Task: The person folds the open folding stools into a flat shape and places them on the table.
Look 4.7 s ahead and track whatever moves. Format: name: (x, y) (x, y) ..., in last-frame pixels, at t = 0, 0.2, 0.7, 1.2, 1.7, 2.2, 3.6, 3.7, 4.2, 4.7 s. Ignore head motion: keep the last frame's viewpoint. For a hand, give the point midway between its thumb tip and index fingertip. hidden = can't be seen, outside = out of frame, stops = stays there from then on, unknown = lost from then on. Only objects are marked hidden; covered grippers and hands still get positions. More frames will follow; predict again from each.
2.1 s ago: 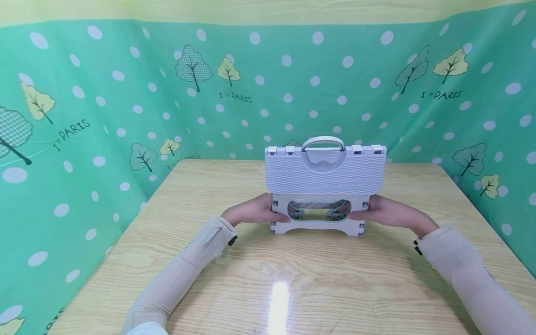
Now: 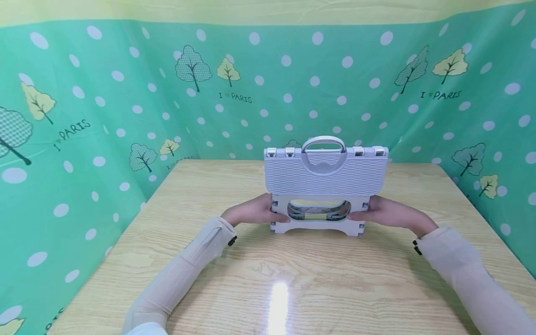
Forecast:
left hand: (291, 206) (291, 206) (289, 210) (278, 203) stops

